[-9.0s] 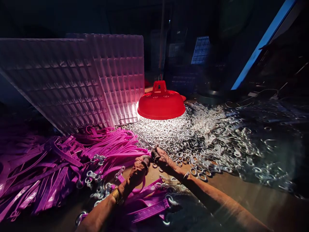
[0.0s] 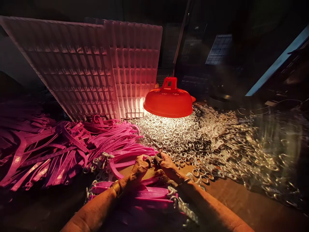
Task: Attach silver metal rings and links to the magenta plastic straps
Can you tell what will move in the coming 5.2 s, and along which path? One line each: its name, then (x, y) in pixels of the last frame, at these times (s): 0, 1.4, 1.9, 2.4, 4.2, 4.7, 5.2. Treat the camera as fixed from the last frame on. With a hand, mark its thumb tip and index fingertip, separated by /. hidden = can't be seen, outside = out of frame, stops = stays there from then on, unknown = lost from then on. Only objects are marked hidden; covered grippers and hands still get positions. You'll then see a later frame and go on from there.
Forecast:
magenta plastic strap: (125, 164) (127, 161) (129, 159) (131, 157) outside outside outside
silver metal ring: hidden (156, 143) (156, 149) (155, 152) hidden outside hidden
right hand: (152, 159)/(154, 159) (155, 140)/(156, 143) (156, 150)/(159, 152) (156, 148)/(157, 153) unknown

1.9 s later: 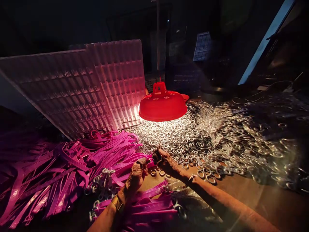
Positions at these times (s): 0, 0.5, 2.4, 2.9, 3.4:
magenta plastic strap: (128, 173) (130, 171) outside outside outside
silver metal ring: (155, 157) (154, 160) hidden outside hidden

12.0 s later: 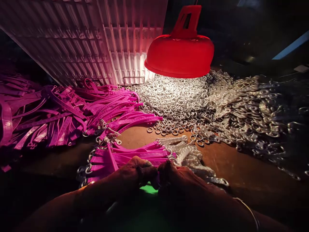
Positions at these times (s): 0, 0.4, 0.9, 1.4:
magenta plastic strap: (156, 180) (159, 187) (158, 195) (157, 185)
silver metal ring: (160, 176) (163, 190) (163, 195) (159, 181)
left hand: (161, 168)/(153, 186) (160, 179)/(150, 198) (159, 189)/(148, 204) (160, 187)/(152, 203)
right hand: (166, 188)/(160, 179) (163, 185)/(163, 194) (165, 204)/(158, 191) (158, 196)/(157, 191)

